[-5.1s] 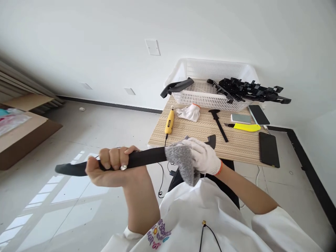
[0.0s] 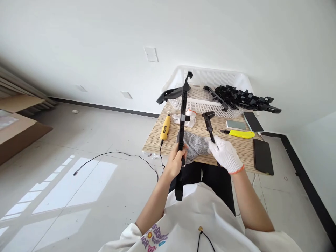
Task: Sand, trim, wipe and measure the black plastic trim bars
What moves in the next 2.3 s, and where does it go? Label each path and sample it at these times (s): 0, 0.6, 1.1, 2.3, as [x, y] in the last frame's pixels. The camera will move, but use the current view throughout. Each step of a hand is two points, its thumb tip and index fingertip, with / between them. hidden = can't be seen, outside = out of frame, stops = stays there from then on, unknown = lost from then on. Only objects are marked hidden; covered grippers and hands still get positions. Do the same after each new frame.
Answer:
long black plastic trim bar: [182, 126] [184, 124] [185, 127] [192, 132]
black caliper: [210, 129] [204, 130] [198, 132] [204, 132]
left hand: [185, 150]/[187, 149] [191, 146]/[192, 149] [191, 145]/[191, 148] [199, 151]/[197, 159]

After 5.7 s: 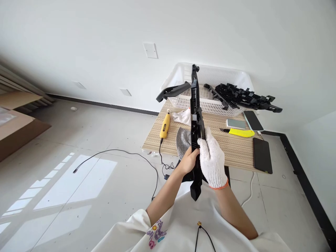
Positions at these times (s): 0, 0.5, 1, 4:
long black plastic trim bar: [195, 130] [194, 129] [196, 126] [188, 107]
left hand: [202, 148]/[201, 154] [202, 145]/[201, 153] [205, 146]/[203, 155] [188, 121]/[198, 122]
right hand: [202, 140]/[201, 127] [204, 141]/[205, 131] [204, 138]/[204, 140] unknown

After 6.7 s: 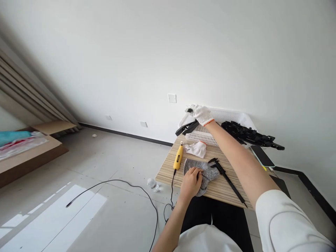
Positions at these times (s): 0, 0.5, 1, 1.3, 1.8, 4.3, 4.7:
long black plastic trim bar: [225, 132] [225, 132] [225, 132] [225, 132] [226, 132] hidden [200, 211]
left hand: [200, 172]/[204, 173] [199, 172]/[202, 173] [198, 174]/[199, 171] [218, 164]/[218, 157] [230, 140]/[231, 138] unknown

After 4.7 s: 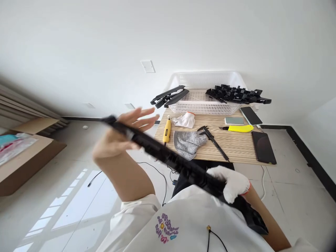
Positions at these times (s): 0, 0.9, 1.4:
long black plastic trim bar: [186, 170] [193, 122] [193, 127]
left hand: [150, 131]/[148, 100] [199, 141]/[198, 133] [195, 137]/[196, 138]
right hand: [224, 203]/[209, 192] [213, 139]/[217, 135] [218, 143]/[221, 144]

